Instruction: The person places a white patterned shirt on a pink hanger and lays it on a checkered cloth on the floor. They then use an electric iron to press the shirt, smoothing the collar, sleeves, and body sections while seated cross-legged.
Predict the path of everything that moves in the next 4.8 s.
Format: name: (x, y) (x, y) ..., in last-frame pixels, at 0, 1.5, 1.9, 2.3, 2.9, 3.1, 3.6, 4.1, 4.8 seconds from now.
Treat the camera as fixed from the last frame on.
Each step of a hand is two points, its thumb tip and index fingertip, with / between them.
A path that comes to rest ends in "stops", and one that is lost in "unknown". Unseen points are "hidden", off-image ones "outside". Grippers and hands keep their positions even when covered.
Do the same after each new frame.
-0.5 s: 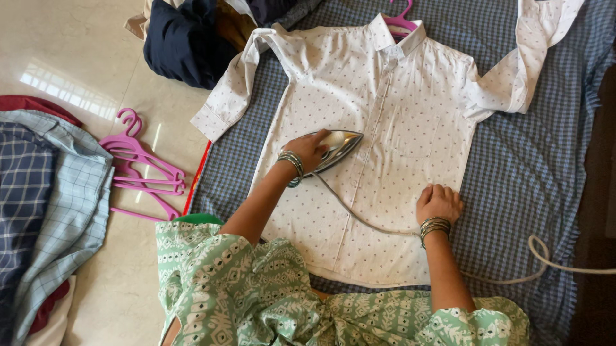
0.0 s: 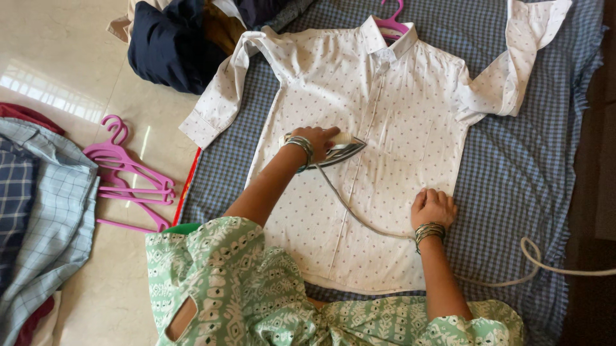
corded electric iron: (329, 150) (317, 75) (305, 81) (302, 83) (345, 97) (349, 92) (332, 120) (312, 176) (308, 220)
left hand: (332, 146)/(338, 132) (322, 68)/(319, 59) (309, 74)/(293, 68) (307, 72)/(293, 67) (360, 84)/(351, 81) (365, 78)/(355, 76) (347, 106)/(335, 102) (322, 164)/(311, 156) (308, 218)/(300, 199)
right hand: (423, 189)/(426, 195) (424, 191)/(426, 199) (424, 190)/(427, 199) (424, 188)/(426, 194) (423, 186)/(426, 194) (424, 186)/(427, 195) (423, 188)/(429, 171) (409, 201)/(418, 189) (451, 278)/(449, 271)

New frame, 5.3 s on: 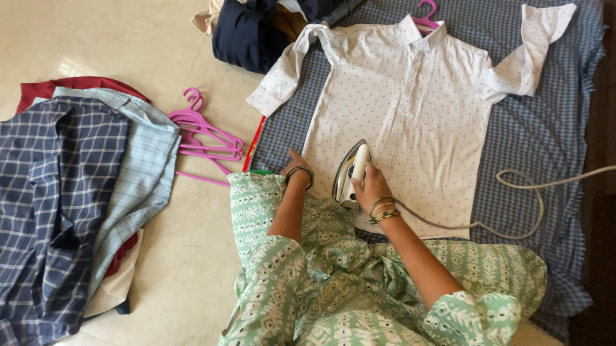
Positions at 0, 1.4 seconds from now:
corded electric iron: (354, 173) (325, 181)
left hand: (306, 169)/(293, 156) (280, 136)/(283, 143)
right hand: (355, 181)/(368, 163) (346, 192)/(320, 173)

